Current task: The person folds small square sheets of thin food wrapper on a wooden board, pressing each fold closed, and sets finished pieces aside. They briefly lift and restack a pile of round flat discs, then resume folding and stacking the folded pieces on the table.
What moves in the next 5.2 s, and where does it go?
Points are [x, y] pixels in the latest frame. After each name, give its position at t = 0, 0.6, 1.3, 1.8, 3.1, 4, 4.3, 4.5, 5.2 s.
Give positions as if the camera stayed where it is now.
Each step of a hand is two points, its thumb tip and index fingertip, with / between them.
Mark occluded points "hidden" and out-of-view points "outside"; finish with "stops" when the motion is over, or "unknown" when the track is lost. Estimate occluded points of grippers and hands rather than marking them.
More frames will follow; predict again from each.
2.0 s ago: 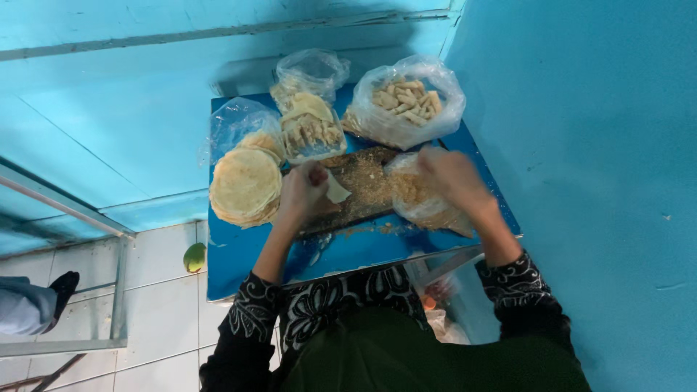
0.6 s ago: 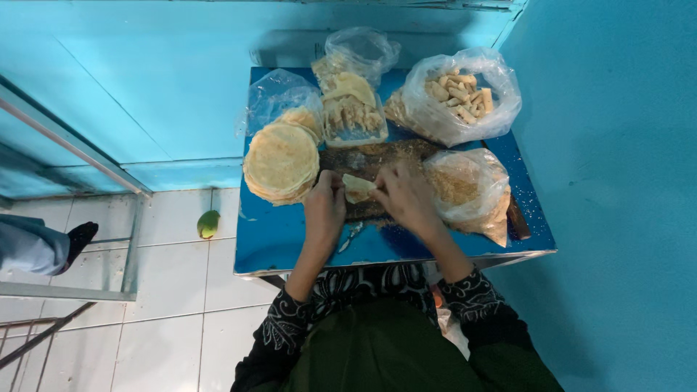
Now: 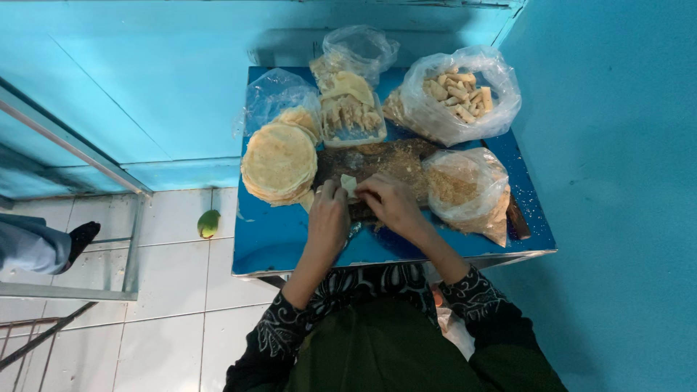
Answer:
left hand: [341, 203]/[343, 196] [341, 210]/[344, 201] [339, 210]/[343, 200] [341, 209]/[343, 199] [345, 197]/[344, 192] [345, 204]/[345, 202] [337, 191]/[338, 179] [318, 188]/[313, 168] [315, 202]/[316, 190]
right hand: [360, 195]/[359, 189] [360, 186]/[361, 170] [354, 190]/[351, 176] [357, 189]/[361, 181] [364, 198]/[366, 190] [356, 197]/[362, 194] [357, 186]/[360, 183] [348, 169]/[355, 162] [359, 193]/[362, 188]

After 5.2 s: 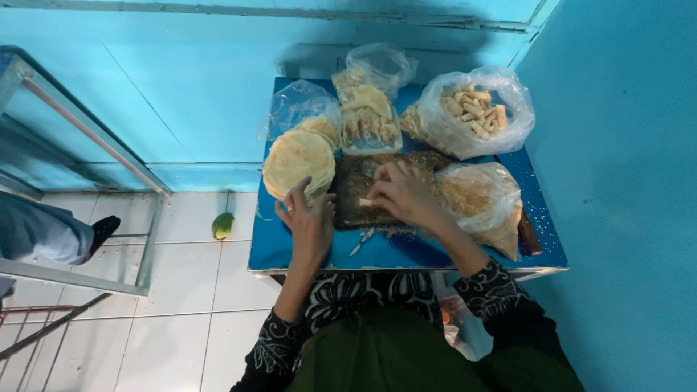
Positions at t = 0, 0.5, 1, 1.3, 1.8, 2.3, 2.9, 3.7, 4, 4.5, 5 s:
stack of round yellow wrappers: [298, 163] [301, 165] [283, 186] [255, 214] [238, 205] [286, 96] [289, 100] [220, 180] [228, 175] [231, 172] [225, 174]
large bunch of cut wrappers: [318, 127] [318, 127] [305, 130] [312, 131] [337, 102] [308, 235] [309, 236] [312, 244] stops
small bunch of cut wrappers: hidden hidden hidden hidden [322, 133] [322, 133] [322, 133] [314, 132] [324, 106] [311, 228] [307, 230]
left hand: [330, 209]/[332, 197] [299, 169]/[270, 147] [278, 192]/[241, 177] [249, 218]/[216, 208] [230, 209]/[194, 199] [271, 94]/[251, 84] [275, 93]/[272, 87] [204, 189]/[198, 177] [211, 185]/[207, 174] stops
right hand: [372, 203]/[375, 198] [480, 93]/[478, 68] [316, 141]/[300, 113] [323, 147]/[319, 123] [339, 95]/[349, 80] [308, 231]/[296, 206] [306, 233]/[294, 208] [321, 140]/[309, 126] [319, 109]/[335, 96] [307, 239]/[298, 211] [305, 126]/[304, 123]

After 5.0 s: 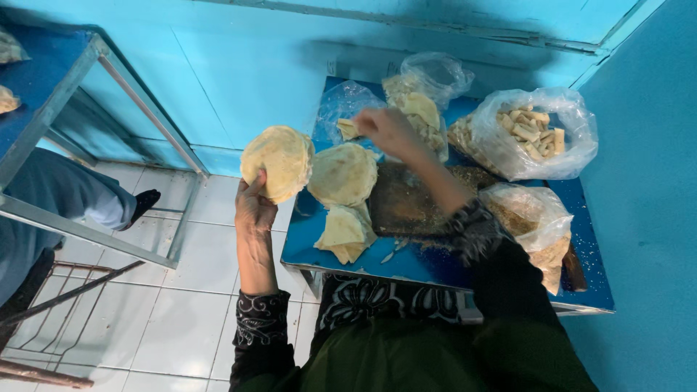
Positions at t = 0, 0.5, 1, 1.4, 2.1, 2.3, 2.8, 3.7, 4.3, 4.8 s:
stack of round yellow wrappers: [277, 163] [273, 164] [286, 160] [284, 156] [303, 142] [334, 123] [392, 112] [385, 96] [364, 81] [399, 43]
stack of round pale wrappers: [342, 174] [342, 174] [342, 174] [338, 175] [340, 103] [338, 108] [396, 104] [394, 90] [371, 77] [404, 39]
clear plastic bag: [346, 109] [346, 109] [346, 109] [346, 109] [346, 109] [346, 109] [333, 114] [370, 28] [310, 56] [385, 54]
thin bundle of wrapper pieces: [347, 128] [362, 129] [369, 207] [375, 204] stops
left hand: [260, 170]/[257, 160] [257, 168]/[254, 158] [271, 165]/[265, 156] [272, 161]/[256, 155] [296, 139]/[281, 126] [318, 126]/[309, 101] [348, 127]/[343, 124] [360, 96]/[364, 86] [357, 74]/[362, 61] [369, 130]/[373, 128]
right hand: [356, 126]/[355, 122] [362, 123]/[363, 116] [365, 196]/[361, 187] [347, 174]/[347, 146] [355, 98]/[358, 75] [348, 105]/[354, 74] [399, 104]/[421, 69] [387, 74]/[382, 65] [373, 84]/[371, 63] [415, 44]/[401, 33]

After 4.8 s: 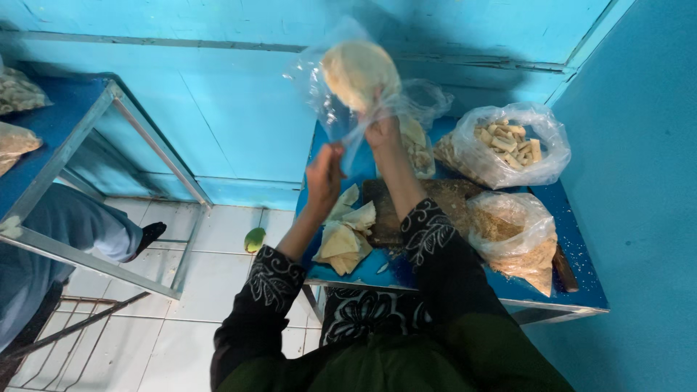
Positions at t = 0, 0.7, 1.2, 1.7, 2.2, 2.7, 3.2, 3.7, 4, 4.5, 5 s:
stack of round yellow wrappers: [360, 78] [264, 88] [325, 98] [341, 138] stops
stack of round pale wrappers: [360, 75] [264, 85] [326, 95] [341, 136] [340, 142] stops
clear plastic bag: [346, 87] [273, 85] [326, 80] [342, 122] [340, 129] stops
large bunch of cut wrappers: [343, 253] [343, 253] [343, 253] [343, 253] [343, 253] [343, 253] [343, 253] [343, 253] [351, 247] [335, 239] [323, 226]
small bunch of cut wrappers: [339, 242] [339, 242] [339, 242] [339, 242] [339, 242] [339, 242] [339, 242] [339, 242] [341, 235] [328, 219] [325, 208]
thin bundle of wrapper pieces: [359, 218] [359, 218] [359, 218] [359, 218] [359, 218] [359, 218] [359, 218] [359, 218] [356, 222] [412, 213] [411, 221]
yellowish wrapper scrap: [400, 127] [400, 127] [400, 127] [401, 124] [403, 121] [417, 73] [399, 109] [415, 112] stops
left hand: [341, 150]/[345, 149] [268, 79]/[257, 70] [326, 88]/[320, 86] [343, 123]/[308, 111] [325, 180]/[309, 164] [275, 247]/[273, 237] [280, 259]/[281, 251] [358, 268]/[337, 223] [349, 263]/[343, 226] [347, 258]/[333, 208] [386, 244]/[380, 217]
right hand: [375, 78]/[364, 70] [354, 100]/[348, 91] [345, 86]/[331, 83] [398, 119]/[392, 112] [396, 119]/[403, 111] [437, 58]/[431, 53] [397, 112]/[388, 98] [371, 209]/[360, 195] [357, 217]/[360, 210] [423, 211]/[415, 205] [429, 220]/[418, 214]

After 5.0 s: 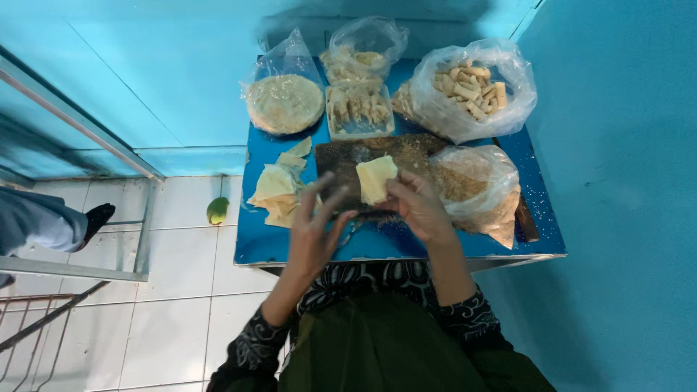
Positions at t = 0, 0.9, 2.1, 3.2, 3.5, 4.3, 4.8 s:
thin bundle of wrapper pieces: [376, 180] [345, 176] [322, 202] [332, 205] [344, 195] [277, 201] [270, 210]
thin pale wrapper sheet: hidden hidden [374, 156] [350, 167] stops
thin pale wrapper sheet: hidden hidden hidden hidden hidden [366, 192] [311, 211]
left hand: [350, 212]/[340, 185] [340, 192]/[343, 183] [307, 201]/[308, 206] [320, 204]/[320, 204] [336, 202]/[340, 200] [285, 204]/[278, 193] [270, 204]/[275, 193]
right hand: [392, 179]/[382, 174] [356, 192]/[355, 181] [383, 170]/[382, 162] [356, 177]/[360, 171] [358, 192]/[356, 185] [370, 189]/[367, 172] [332, 218]/[328, 212]

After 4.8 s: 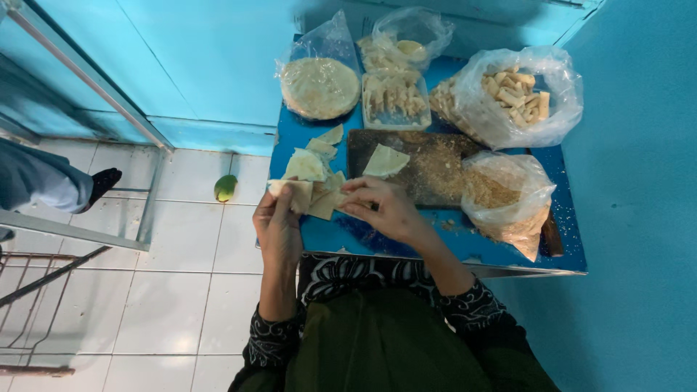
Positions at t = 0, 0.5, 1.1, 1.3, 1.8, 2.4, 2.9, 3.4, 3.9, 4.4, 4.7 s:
thin bundle of wrapper pieces: [291, 195] [363, 187] [376, 147] [378, 160] [389, 173] [393, 183] [351, 180] [345, 186] [387, 174] [387, 170] [386, 168]
thin pale wrapper sheet: [330, 200] [373, 210] stops
thin pale wrapper sheet: hidden hidden hidden hidden hidden hidden [410, 157] [384, 162] stops
left hand: [287, 188]/[293, 178] [367, 189]/[355, 156] [369, 147]/[365, 141] [374, 165]/[361, 154] [375, 171]/[365, 165] [376, 177]/[378, 173] [340, 172]/[343, 174] [334, 183]/[332, 166] [371, 177]/[371, 171] [379, 189]/[376, 177] [380, 191]/[378, 178]
right hand: [349, 209]/[345, 203] [373, 179]/[373, 150] [386, 138]/[394, 104] [384, 159]/[389, 125] [384, 158]/[384, 121] [409, 176]/[405, 174] [423, 147]/[421, 146] [382, 183]/[383, 176] [389, 169]/[391, 146] [404, 144]/[396, 114] [407, 118]/[391, 88]

